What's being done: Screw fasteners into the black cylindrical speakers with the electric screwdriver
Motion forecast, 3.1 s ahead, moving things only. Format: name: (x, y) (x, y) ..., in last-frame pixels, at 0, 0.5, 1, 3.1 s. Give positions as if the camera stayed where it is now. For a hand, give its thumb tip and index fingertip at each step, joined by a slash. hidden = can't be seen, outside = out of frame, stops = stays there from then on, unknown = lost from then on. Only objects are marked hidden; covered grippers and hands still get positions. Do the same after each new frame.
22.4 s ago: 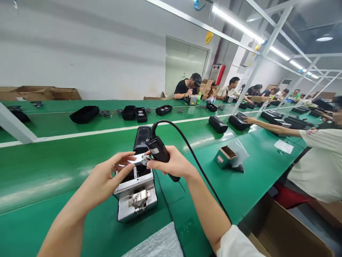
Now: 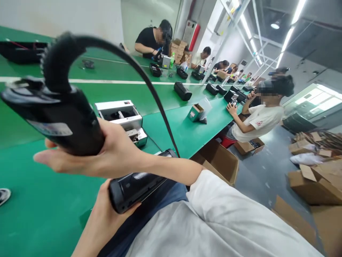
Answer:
black corded electric screwdriver: (67, 123) (68, 133) (142, 104) (136, 98)
black cylindrical speaker: (143, 183) (144, 180) (149, 176) (149, 177)
left hand: (134, 197)/(115, 174) (136, 199)/(116, 177) (139, 205)/(115, 177) (140, 205)/(116, 177)
right hand: (44, 70)/(96, 82) (30, 128)/(84, 116) (93, 73)/(117, 83) (119, 85)/(125, 85)

